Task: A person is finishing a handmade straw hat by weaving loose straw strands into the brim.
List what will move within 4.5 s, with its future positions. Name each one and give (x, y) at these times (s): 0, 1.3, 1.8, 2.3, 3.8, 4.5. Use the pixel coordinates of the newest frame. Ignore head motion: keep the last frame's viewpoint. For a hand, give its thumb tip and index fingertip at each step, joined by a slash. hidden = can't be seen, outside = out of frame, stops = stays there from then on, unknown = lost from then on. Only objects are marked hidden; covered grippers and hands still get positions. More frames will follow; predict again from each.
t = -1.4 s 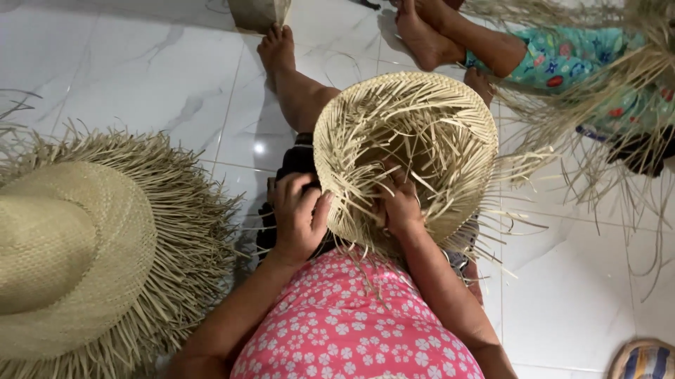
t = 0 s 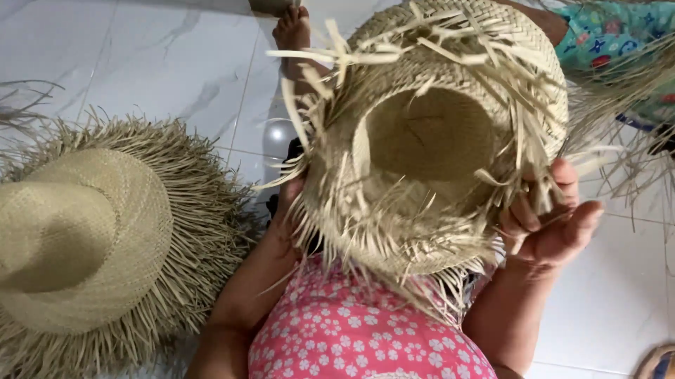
unfinished straw hat with loose strands: (430, 142) (400, 149) (400, 151) (412, 150) (414, 144) (419, 145)
left hand: (326, 163)/(336, 156) (312, 189)/(314, 169) (306, 182)/(314, 171) (316, 181)/(319, 168) (315, 194)/(326, 176) (303, 214)/(308, 183)
right hand: (597, 206)/(560, 166) (444, 231)/(418, 232) (341, 209)/(324, 192) (349, 208)/(326, 191) (357, 205)/(345, 194) (350, 200)/(344, 192)

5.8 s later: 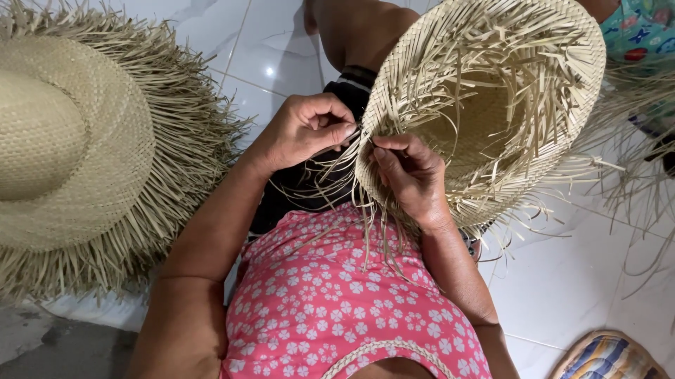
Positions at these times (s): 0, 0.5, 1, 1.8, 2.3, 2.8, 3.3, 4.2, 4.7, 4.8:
left hand: (346, 132)/(350, 126) (354, 128)/(356, 122) (352, 127)/(357, 121) (365, 127)/(363, 131) (346, 115)/(350, 122) (360, 94)/(346, 104) (361, 123)/(363, 113) (366, 119)/(366, 103) (363, 122)/(363, 106) (363, 124)/(364, 109)
right hand: (379, 153)/(376, 143) (379, 153)/(377, 142) (374, 160)/(371, 145) (381, 166)/(367, 133) (406, 188)/(401, 162) (399, 186)/(389, 160) (385, 171)/(380, 148) (382, 158)/(375, 137) stops

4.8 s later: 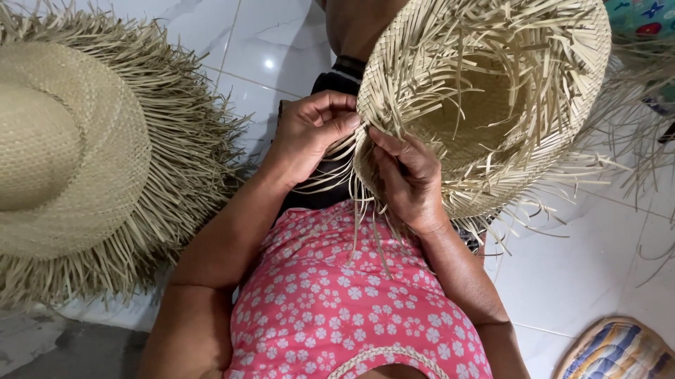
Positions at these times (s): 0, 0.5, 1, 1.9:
left hand: (358, 121)/(359, 105) (345, 127)/(364, 113) (347, 132)/(360, 114) (349, 138)/(355, 110)

